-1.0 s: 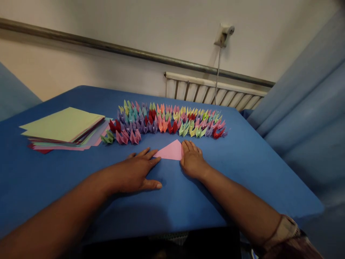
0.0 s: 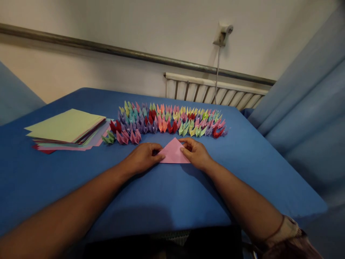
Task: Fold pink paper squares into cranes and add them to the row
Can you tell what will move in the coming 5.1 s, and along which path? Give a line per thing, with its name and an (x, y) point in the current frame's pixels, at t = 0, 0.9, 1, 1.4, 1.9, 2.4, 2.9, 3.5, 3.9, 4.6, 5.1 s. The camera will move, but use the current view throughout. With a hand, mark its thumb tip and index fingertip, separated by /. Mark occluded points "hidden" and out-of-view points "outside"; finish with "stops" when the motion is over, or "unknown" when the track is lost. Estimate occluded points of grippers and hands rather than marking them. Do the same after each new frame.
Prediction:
pink origami paper square: (174, 153) (175, 153) (175, 152) (177, 154) (176, 153) (176, 150) (178, 153) (180, 153) (180, 154) (175, 154) (167, 136)
left hand: (166, 156)/(164, 156) (166, 152)/(163, 139) (168, 160)/(164, 132) (162, 160)/(168, 158) (167, 156)/(167, 158) (164, 155)/(165, 146) (176, 180)/(181, 158) (174, 176)/(180, 164) (169, 158)/(172, 149) (168, 155)/(165, 139) (164, 141)/(162, 137)
right hand: (180, 149)/(177, 141) (183, 151)/(182, 143) (183, 152)/(182, 145) (188, 150)/(188, 140) (188, 163)/(181, 147) (189, 154)/(190, 141) (180, 158)/(180, 149) (187, 156)/(193, 141) (189, 157)/(193, 149) (184, 153)/(187, 153) (182, 143)/(183, 140)

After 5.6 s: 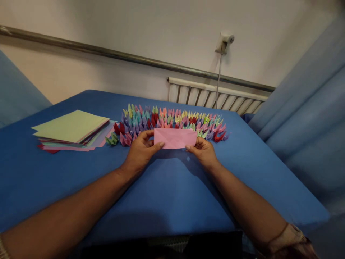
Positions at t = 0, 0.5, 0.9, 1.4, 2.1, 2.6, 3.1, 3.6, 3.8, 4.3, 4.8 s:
pink origami paper square: (175, 139) (173, 140) (174, 145) (175, 146) (175, 146) (174, 146) (175, 146) (175, 156) stops
left hand: (166, 143)/(159, 133) (170, 146)/(166, 143) (167, 143)/(166, 143) (168, 146)/(166, 145) (167, 144)/(165, 146) (166, 142)/(164, 145) (166, 143)/(165, 144) (166, 154)/(163, 156) (166, 155)/(160, 158) (165, 154)/(161, 155) (176, 184)/(180, 165)
right hand: (185, 147)/(190, 147) (186, 145)/(189, 136) (186, 146)/(186, 146) (187, 145)/(186, 147) (190, 144)/(189, 149) (188, 146)/(192, 150) (190, 146)/(194, 151) (187, 152)/(191, 155) (187, 153)/(187, 147) (179, 176)/(173, 164) (181, 174)/(176, 163)

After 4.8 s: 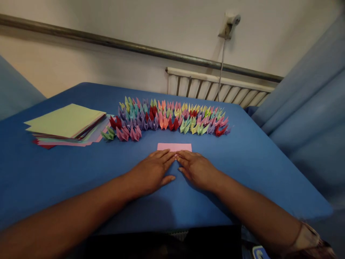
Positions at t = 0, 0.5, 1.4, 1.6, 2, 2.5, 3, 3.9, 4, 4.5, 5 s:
pink origami paper square: (175, 150) (175, 150) (175, 151) (175, 151) (176, 151) (173, 152) (172, 162) (176, 158) (175, 156) (180, 155) (177, 153)
left hand: (175, 179)/(179, 160) (174, 174)/(174, 155) (171, 177)/(174, 160) (163, 168)/(164, 160) (169, 160)/(173, 158) (168, 159)/(174, 147) (168, 162)/(172, 160) (166, 161)/(168, 161) (166, 161)/(167, 161) (171, 154)/(166, 156) (167, 153)/(159, 157)
right hand: (180, 169)/(175, 158) (179, 171)/(174, 159) (185, 167)/(181, 162) (195, 164)/(194, 164) (192, 150)/(192, 151) (182, 165)/(181, 165) (192, 157)/(179, 146) (191, 172)/(184, 168) (190, 169)/(186, 167) (195, 157)/(199, 154) (168, 188)/(173, 157)

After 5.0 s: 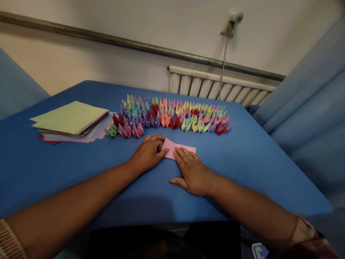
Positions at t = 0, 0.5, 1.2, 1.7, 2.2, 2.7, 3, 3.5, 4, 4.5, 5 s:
pink origami paper square: (177, 150) (172, 141) stops
left hand: (168, 149)/(160, 153) (164, 141)/(158, 145) (188, 164)/(183, 143) (180, 166)/(179, 147) (179, 166)/(180, 147) stops
right hand: (169, 183)/(173, 154) (177, 150)/(174, 146) (172, 161)/(172, 142) (190, 144)/(190, 144) (188, 144)/(191, 147) (189, 146)/(191, 147) (189, 144)/(190, 143) (182, 155)/(180, 150) (181, 155)/(179, 146) stops

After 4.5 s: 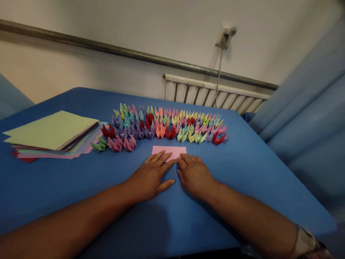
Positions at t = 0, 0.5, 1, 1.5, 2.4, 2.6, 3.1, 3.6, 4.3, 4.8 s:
left hand: (174, 182)/(176, 160) (174, 183)/(177, 160) (174, 181)/(177, 160) (174, 180)/(176, 161) (174, 180)/(177, 161) (173, 180)/(176, 161) (160, 171)/(157, 164) (165, 165)/(166, 163) (163, 151)/(155, 136) (164, 154)/(163, 153)
right hand: (178, 169)/(176, 159) (178, 170)/(176, 160) (182, 152)/(186, 146) (179, 153)/(184, 144) (175, 173)/(174, 161) (175, 174)/(176, 162) (186, 162)/(189, 163) (180, 156)/(188, 145) (184, 155)/(187, 144) (186, 153)/(186, 154)

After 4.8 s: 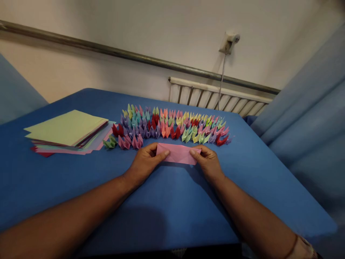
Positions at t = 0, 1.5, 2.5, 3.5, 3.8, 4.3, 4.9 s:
left hand: (171, 152)/(169, 151) (169, 151)/(164, 157) (168, 151)/(163, 157) (170, 154)/(171, 143) (187, 198)/(185, 164) (178, 200)/(168, 164) (177, 184)/(174, 155)
right hand: (190, 152)/(190, 153) (190, 152)/(191, 155) (191, 152)/(193, 155) (169, 181)/(171, 160) (171, 182)/(170, 160) (183, 182)/(188, 162) (171, 173)/(173, 155)

